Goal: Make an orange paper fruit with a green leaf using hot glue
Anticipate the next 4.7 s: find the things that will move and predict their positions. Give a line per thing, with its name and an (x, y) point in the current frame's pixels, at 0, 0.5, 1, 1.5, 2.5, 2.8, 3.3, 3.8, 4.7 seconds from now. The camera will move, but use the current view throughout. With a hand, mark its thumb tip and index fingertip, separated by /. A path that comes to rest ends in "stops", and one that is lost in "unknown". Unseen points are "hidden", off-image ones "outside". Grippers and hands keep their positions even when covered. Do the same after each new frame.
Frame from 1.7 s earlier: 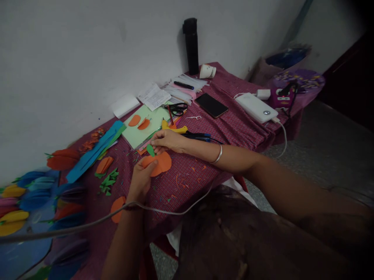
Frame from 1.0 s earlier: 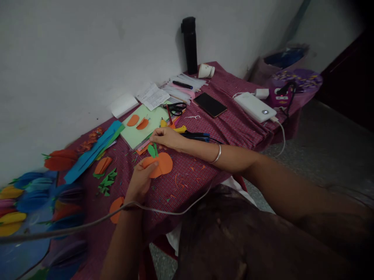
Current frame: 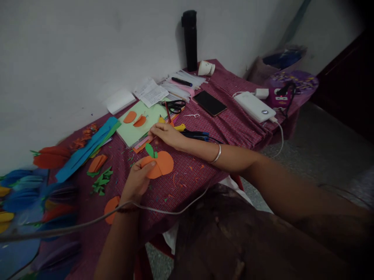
orange paper fruit with green leaf: (157, 163) (142, 157) (145, 150) (142, 152) (142, 149) (146, 149) (151, 147) stops
left hand: (159, 162)/(156, 160) (139, 157)/(137, 154) (141, 156)/(141, 150) (153, 158)/(151, 151) (136, 158)/(133, 151) (140, 156)/(148, 163) (155, 154)/(156, 164) (159, 155)/(159, 164) (148, 156)/(146, 159)
right hand: (148, 128)/(151, 136) (142, 156)/(146, 153) (144, 152)/(146, 150) (144, 156)/(147, 156) (145, 152)/(151, 148) (143, 148)/(148, 146) (142, 152)/(142, 149) (145, 153)/(140, 151) (145, 151)/(148, 147)

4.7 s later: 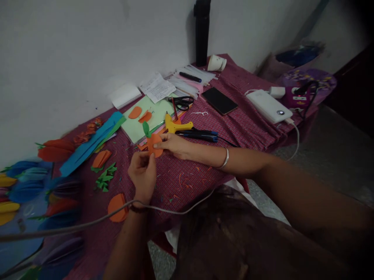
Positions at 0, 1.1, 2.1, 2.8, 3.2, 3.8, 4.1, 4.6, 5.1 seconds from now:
orange paper fruit with green leaf: (154, 144) (148, 156) (136, 266) (134, 257) (129, 254) (150, 157) (150, 155) (153, 156) (153, 156)
stack of orange paper cutouts: (117, 208) (117, 208) (117, 208) (114, 204) (113, 202) (162, 146) (164, 155) (163, 155) (162, 158)
left hand: (153, 154)/(152, 157) (147, 156)/(148, 162) (134, 272)/outside (134, 261)/(137, 259) (127, 255)/(129, 249) (154, 158)/(146, 151) (156, 157)/(143, 152) (150, 158)/(149, 156) (159, 166)/(155, 172)
right hand: (150, 149)/(153, 144) (156, 163)/(154, 162) (122, 208)/(116, 196) unknown

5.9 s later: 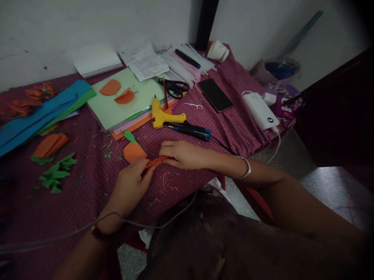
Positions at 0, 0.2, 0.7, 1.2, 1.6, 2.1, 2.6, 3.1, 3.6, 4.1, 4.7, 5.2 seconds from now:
stack of orange paper cutouts: (155, 163) (153, 163) (156, 164) (146, 152) (145, 158) (142, 161) (142, 158) (131, 152) (127, 151) (135, 162) (121, 157) (119, 155)
yellow hot glue gun: (163, 117) (163, 117) (163, 117) (163, 117) (163, 117) (163, 117) (163, 117) (163, 117) (163, 117) (163, 117) (159, 114) (160, 102)
left hand: (152, 166)/(151, 171) (151, 166)/(150, 169) (153, 167)/(152, 168) (145, 162)/(146, 164) (143, 164)/(140, 167) (131, 169)/(140, 164) (134, 166)/(136, 164) (135, 156)/(130, 159) (133, 155)/(129, 156) (123, 174)/(125, 169) (117, 161)/(118, 164) (124, 160)/(124, 160)
right hand: (163, 161)/(162, 162) (162, 160)/(162, 159) (163, 159)/(164, 160) (149, 160)/(150, 155) (153, 158)/(153, 158) (148, 156)/(146, 154) (148, 154)/(150, 157) (151, 153)/(139, 148) (150, 162)/(135, 160) (178, 128)/(170, 130) (168, 120)/(159, 109) (147, 119)/(152, 117)

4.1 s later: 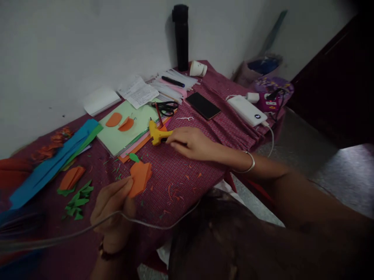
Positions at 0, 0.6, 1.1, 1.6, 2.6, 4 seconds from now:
stack of orange paper cutouts: (140, 180) (129, 177) (126, 176) (131, 177) (132, 175) (132, 185)
yellow hot glue gun: (158, 135) (157, 134) (152, 127) (147, 137) (137, 159) (139, 159)
left hand: (132, 192)/(133, 188) (126, 181)/(127, 184) (130, 180)/(131, 180) (135, 179)/(136, 182) (139, 174)/(137, 167) (135, 178)/(136, 167)
right hand: (172, 144)/(166, 147) (165, 137)/(156, 129) (143, 143)/(149, 139) unknown

